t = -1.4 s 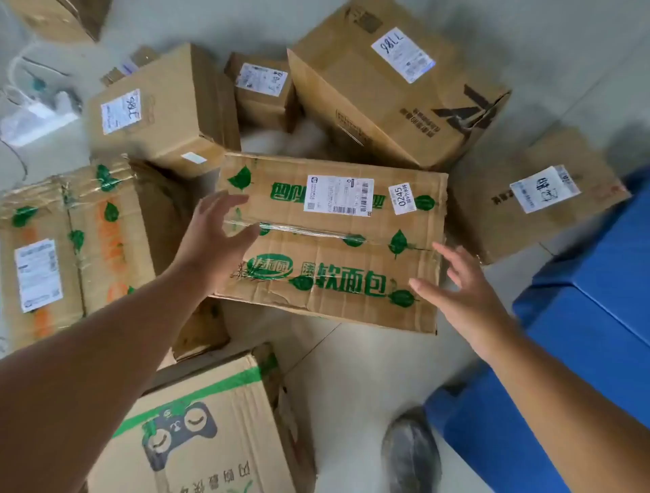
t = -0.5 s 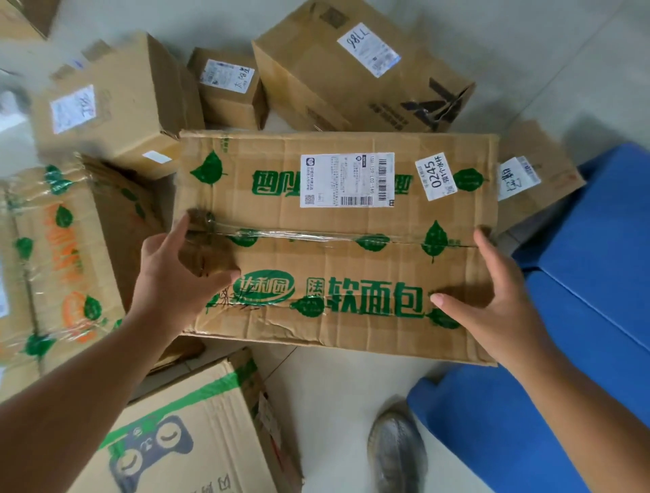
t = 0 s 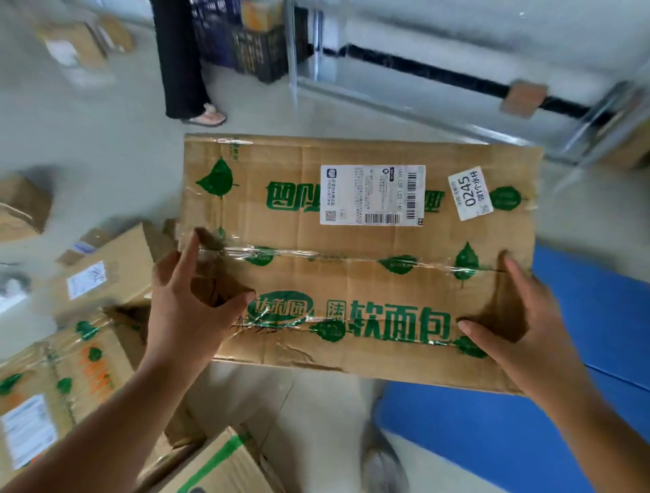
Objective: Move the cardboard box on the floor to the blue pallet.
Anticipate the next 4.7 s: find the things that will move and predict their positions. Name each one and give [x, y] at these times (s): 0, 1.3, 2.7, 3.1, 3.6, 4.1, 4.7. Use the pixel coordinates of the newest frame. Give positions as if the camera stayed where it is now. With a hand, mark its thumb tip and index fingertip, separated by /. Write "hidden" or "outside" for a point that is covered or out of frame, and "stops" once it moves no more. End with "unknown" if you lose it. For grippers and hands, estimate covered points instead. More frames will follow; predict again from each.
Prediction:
cardboard box with green leaf print, label 0245: [357, 261] outside [523, 401] stops
left hand: [250, 294]/[190, 230] [649, 406]/[580, 309] [457, 401]/[431, 350] [458, 402]/[433, 350] [464, 400]/[430, 341] [467, 403]/[434, 342] [519, 395]/[498, 357]
right hand: [458, 325]/[502, 253] outside [615, 479]/[628, 437] [614, 479]/[630, 440] [612, 475]/[640, 440] [611, 475]/[639, 440] outside

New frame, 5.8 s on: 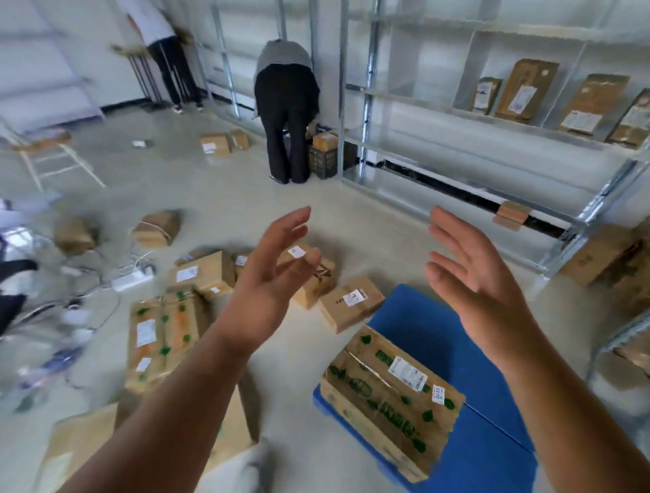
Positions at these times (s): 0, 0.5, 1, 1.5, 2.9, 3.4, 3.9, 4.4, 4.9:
brown cardboard box with black logo, label 7786: [313, 276] [313, 276] [313, 276] [313, 276] [313, 276] [313, 276] [313, 276] [296, 274] [327, 237]
left hand: [317, 254]/[310, 211] outside [94, 281]/[93, 225] [259, 168]/[256, 144] [268, 150]/[270, 142] [271, 176]/[276, 174] [277, 238]/[280, 232] [275, 253]/[280, 240] [298, 214]/[304, 197]
right hand: [432, 267]/[435, 212] [209, 326]/[213, 230] [264, 305]/[298, 228] [349, 172]/[360, 146] [303, 162]/[315, 154] [296, 194]/[310, 194] [305, 260]/[318, 256] [302, 277]/[323, 273] [327, 241]/[350, 231]

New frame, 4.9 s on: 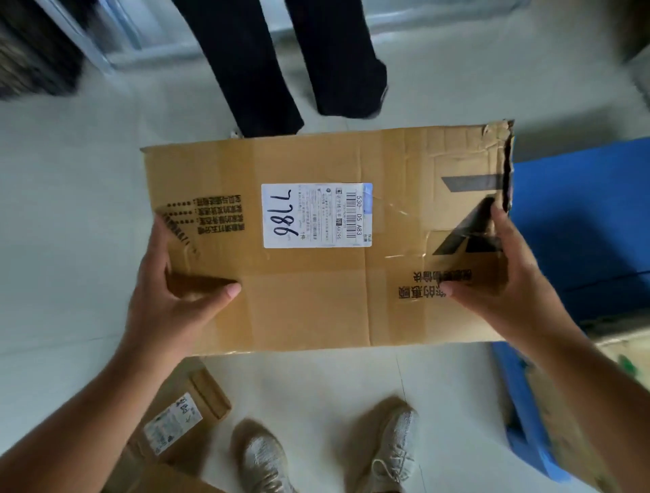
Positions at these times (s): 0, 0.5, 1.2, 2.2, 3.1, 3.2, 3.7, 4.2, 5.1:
cardboard box with green leaf print, label 0245: [594, 396] [594, 396] [594, 396] [594, 396] [594, 396] [594, 396] [594, 396] [594, 396] outside
brown cardboard box with black logo, label 7786: [330, 239] hidden hidden hidden outside outside outside outside outside

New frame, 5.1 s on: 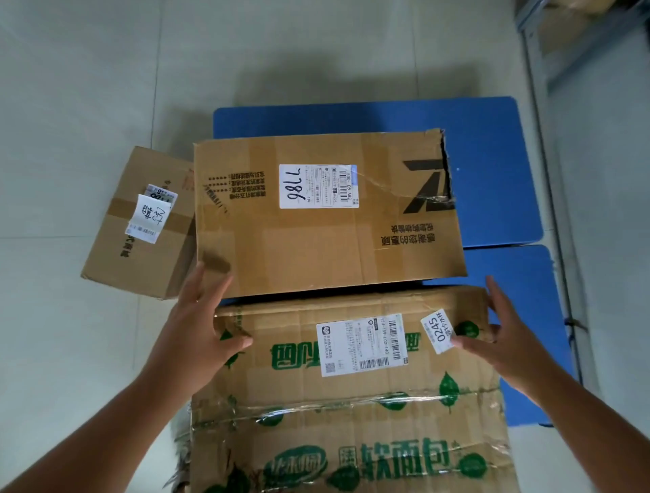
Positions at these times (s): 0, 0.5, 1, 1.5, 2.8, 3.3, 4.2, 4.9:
cardboard box with green leaf print, label 0245: [347, 398] [349, 391] [351, 385] [344, 371] [333, 403] stops
brown cardboard box with black logo, label 7786: [327, 211] [327, 211] [327, 211] [327, 211] [336, 207] [326, 236] stops
left hand: [254, 338]/[227, 264] [252, 328]/[228, 257] [263, 333]/[224, 248] [260, 307]/[229, 231] [259, 268]/[224, 217] unknown
right hand: [449, 346]/[481, 277] [447, 334]/[480, 270] [432, 319]/[457, 236] [431, 299]/[451, 231] [434, 270]/[459, 220] unknown

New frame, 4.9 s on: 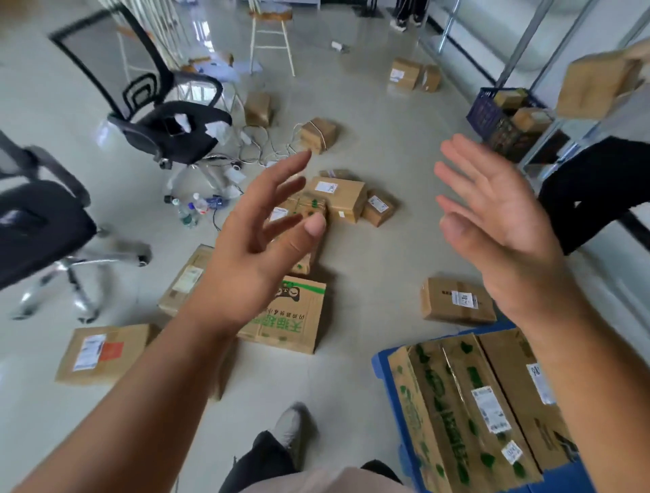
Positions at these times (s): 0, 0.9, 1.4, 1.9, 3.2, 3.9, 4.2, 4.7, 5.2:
Joyoung cardboard box with pale label: [191, 281] [191, 281] [191, 281] [191, 281] [191, 281] [190, 271] [178, 235] [141, 168] [309, 238]
left hand: [318, 219]/[308, 163] [114, 275]/[101, 206] [46, 246]/[29, 193] outside [185, 296]/[169, 294] [189, 301]/[158, 290] [170, 269]/[137, 254] [106, 224]/[67, 169] [208, 265]/[216, 142]
right hand: [441, 219]/[450, 148] [315, 247]/[319, 169] [194, 222]/[203, 164] [150, 191]/[132, 148] [218, 263]/[212, 249] [221, 263]/[216, 244] [213, 237]/[214, 213] [196, 192]/[219, 151] [386, 387]/[538, 330]

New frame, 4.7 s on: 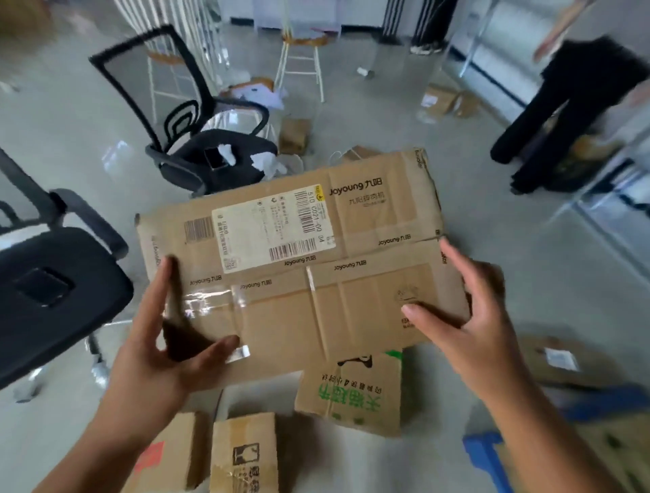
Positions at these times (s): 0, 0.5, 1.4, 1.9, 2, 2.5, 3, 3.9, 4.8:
Joyoung cardboard box with pale label: [300, 266] hidden hidden hidden hidden hidden outside outside outside

